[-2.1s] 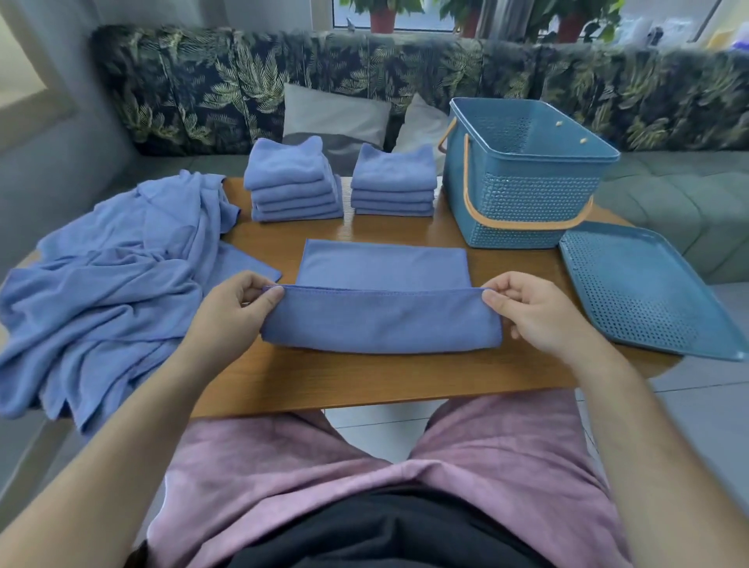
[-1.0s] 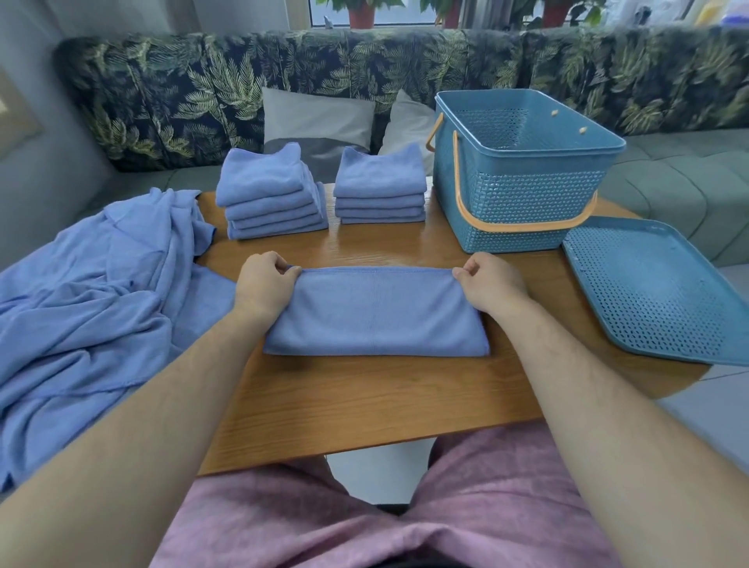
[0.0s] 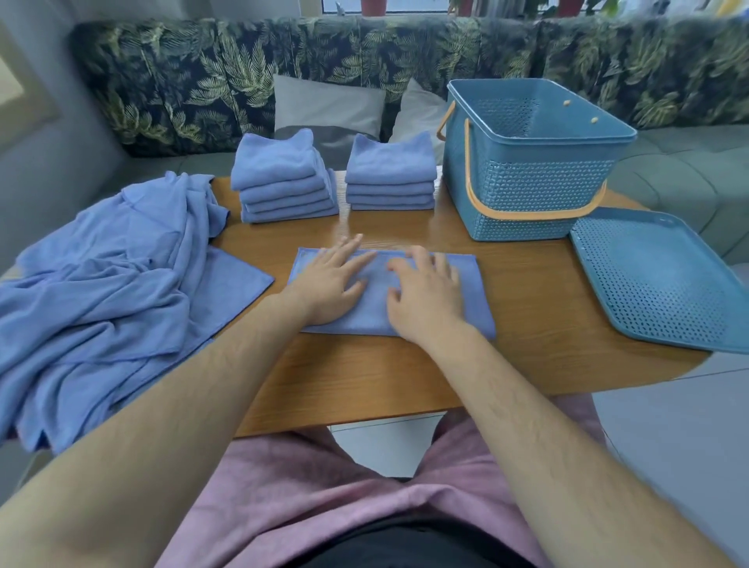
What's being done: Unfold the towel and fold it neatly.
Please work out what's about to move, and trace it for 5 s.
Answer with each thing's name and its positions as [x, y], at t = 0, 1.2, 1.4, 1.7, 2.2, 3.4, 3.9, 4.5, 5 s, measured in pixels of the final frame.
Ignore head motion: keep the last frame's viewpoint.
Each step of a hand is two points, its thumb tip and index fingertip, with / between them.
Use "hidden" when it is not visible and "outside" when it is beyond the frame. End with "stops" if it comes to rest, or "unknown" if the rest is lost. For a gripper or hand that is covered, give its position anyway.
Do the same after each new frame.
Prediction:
plain blue towel: [377, 293] [376, 301] [377, 304] [375, 305] [375, 295] [378, 294] [378, 294] [378, 296] [380, 341]
left hand: [361, 278]/[370, 251] [373, 329]/[375, 293] [362, 357]/[377, 330] [351, 362]/[362, 348] [360, 387]/[363, 324] [350, 356]/[355, 331] [348, 353]/[362, 333] [338, 351]/[339, 348] [347, 300]/[333, 306]
right hand: [395, 286]/[394, 266] [415, 339]/[403, 326] [438, 342]/[421, 345] [444, 374]/[415, 349] [431, 325]/[419, 320] [441, 346]/[438, 339] [441, 348]/[439, 341] [441, 344]/[446, 338] [438, 315]/[443, 312]

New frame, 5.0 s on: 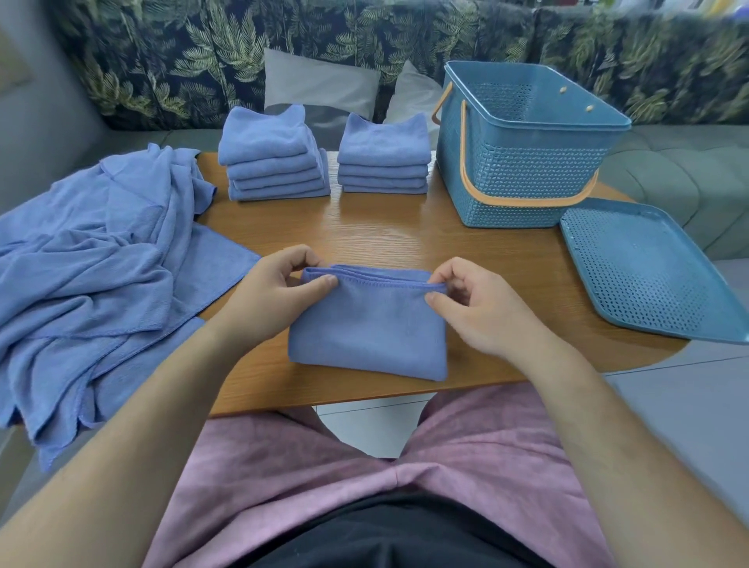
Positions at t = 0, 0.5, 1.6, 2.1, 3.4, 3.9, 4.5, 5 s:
plain blue towel: [370, 322] [374, 306] [373, 277] [379, 121] [382, 132] stops
blue Yoga Fitness towel: hidden hidden hidden hidden hidden [114, 196] [140, 207] [196, 189]
left hand: [338, 280]/[324, 286] [345, 262]/[340, 255] [343, 272]/[341, 248] [350, 115]/[352, 96] [228, 186]/[238, 189] [122, 229]/[109, 233] [116, 220]/[118, 228] [191, 197]/[194, 193]
right hand: [429, 298]/[434, 294] [423, 271]/[426, 264] [403, 275]/[409, 233] [414, 121]/[416, 113] [245, 190]/[241, 189] [141, 234]/[155, 216] [172, 214]/[172, 208] [229, 189]/[237, 197]

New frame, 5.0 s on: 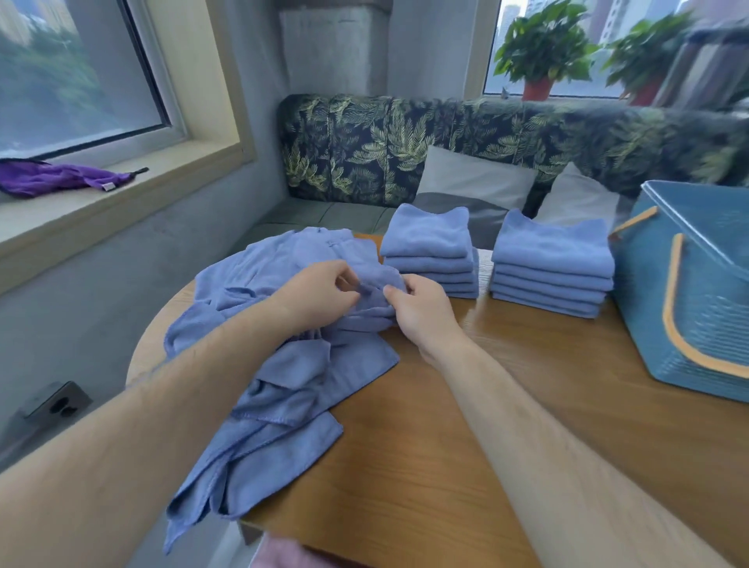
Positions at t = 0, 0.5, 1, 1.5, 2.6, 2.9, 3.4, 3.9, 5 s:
blue Yoga Fitness towel: [366, 293] [496, 386] [439, 358] [469, 378] [484, 409] [487, 418] [472, 413] [498, 402] [742, 301]
crumpled blue towel: [275, 381] [275, 381] [358, 450] [299, 390] [266, 311] stops
left hand: [355, 292]/[357, 287] [462, 394]/[454, 370] [452, 435]/[443, 380] [332, 305]/[326, 304] [464, 366]/[452, 383] [471, 376]/[450, 390] [419, 374]/[429, 377] [420, 303]/[460, 278] [494, 21]/outside
right hand: [390, 290]/[398, 302] [566, 387]/[551, 383] [447, 392]/[437, 355] [332, 350]/[351, 331] [510, 376]/[528, 394] [543, 388]/[536, 401] [575, 369]/[588, 400] [713, 315]/[692, 358] outside

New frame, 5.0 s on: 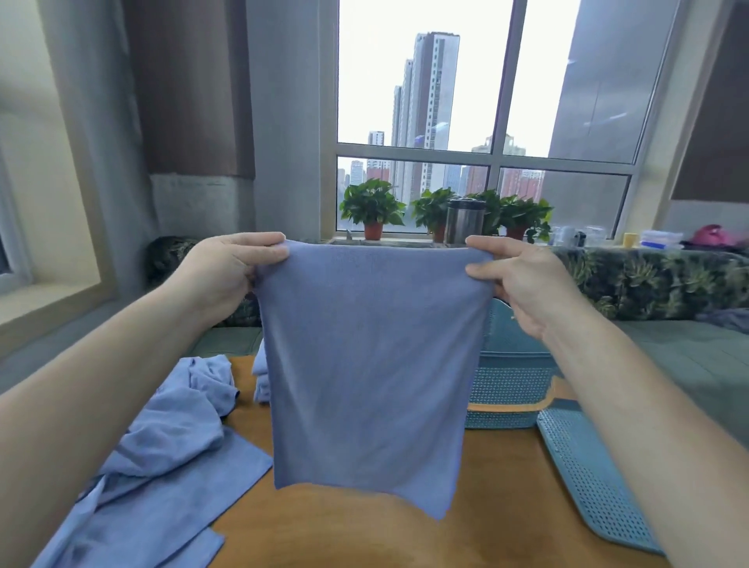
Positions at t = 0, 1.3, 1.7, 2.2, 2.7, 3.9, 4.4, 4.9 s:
blue Yoga Fitness towel: [372, 369] [356, 457] [356, 462] [355, 481] [360, 538] outside stops
left hand: [287, 256]/[286, 243] [290, 460]/[287, 469] [288, 462]/[283, 476] [306, 477]/[292, 503] [347, 514]/[326, 532] [316, 480]/[307, 463] [305, 479]/[300, 478] [291, 471]/[291, 472]
right hand: [464, 272]/[465, 243] [444, 466]/[448, 487] [446, 464]/[446, 485] [416, 483]/[419, 492] [382, 534]/[398, 537] [430, 477]/[430, 477] [420, 484]/[423, 484] [426, 473]/[425, 474]

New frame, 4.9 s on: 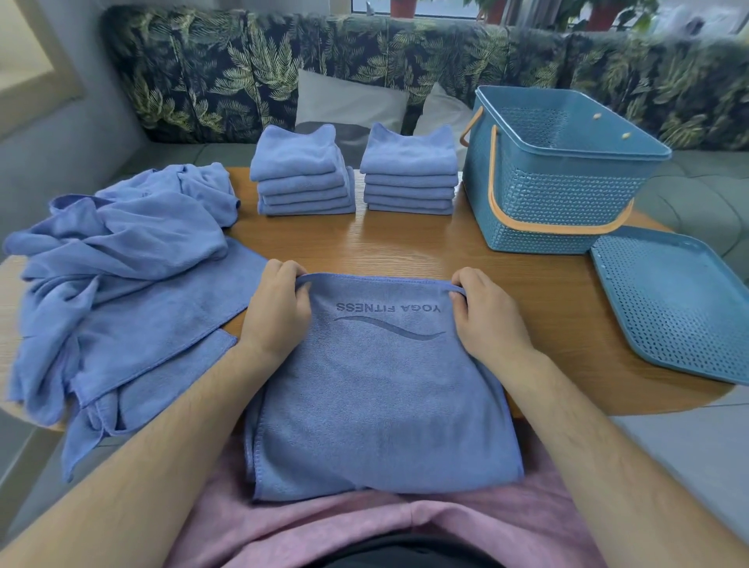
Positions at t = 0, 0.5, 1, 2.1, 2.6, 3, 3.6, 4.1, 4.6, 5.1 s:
blue Yoga Fitness towel: [380, 384] [380, 392] [381, 392] [380, 383] [380, 374] [393, 287] [387, 174] [393, 321] [392, 300] [388, 296]
left hand: [304, 283]/[304, 284] [298, 290]/[295, 289] [294, 289]/[291, 288] [289, 283]/[288, 279] [286, 246]/[282, 250] [274, 131]/[280, 134] [262, 155]/[260, 160] [285, 317]/[279, 326] [307, 242]/[303, 247] [312, 250]/[305, 256]
right hand: [457, 293]/[456, 293] [459, 300]/[456, 303] [461, 299]/[458, 302] [468, 289]/[468, 289] [476, 275]/[492, 278] [506, 149]/[505, 151] [518, 175]/[516, 172] [508, 324]/[508, 321] [476, 260]/[481, 268] [462, 261]/[475, 277]

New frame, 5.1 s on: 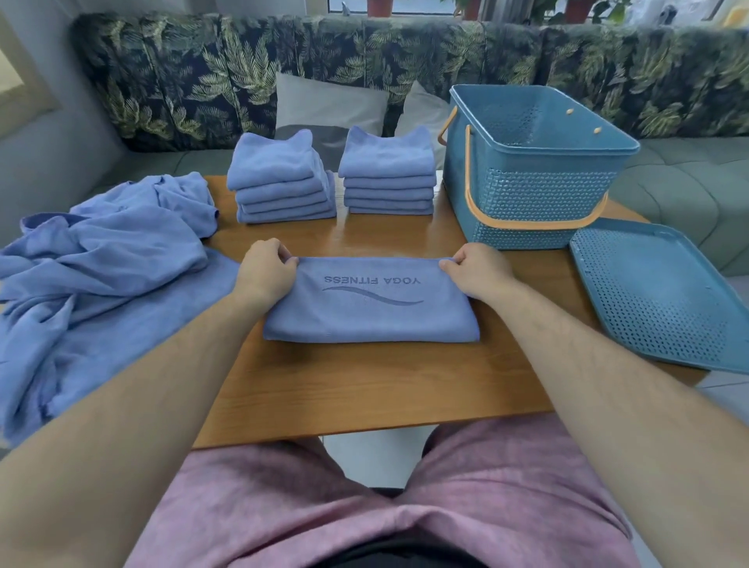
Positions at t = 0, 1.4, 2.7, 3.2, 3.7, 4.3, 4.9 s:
blue Yoga Fitness towel: [371, 300] [367, 296] [366, 325] [362, 308] [371, 344] [372, 320] [373, 335]
left hand: [293, 257]/[286, 264] [339, 289]/[344, 266] [346, 376]/[355, 362] [332, 389]/[350, 350] [329, 328]/[323, 319] [347, 346]/[338, 316] [346, 359]/[334, 313]
right hand: [443, 261]/[457, 277] [362, 313]/[371, 300] [430, 395]/[398, 368] [418, 344]/[406, 331] [430, 324]/[423, 308] [421, 315]/[408, 290] [422, 335]/[410, 312]

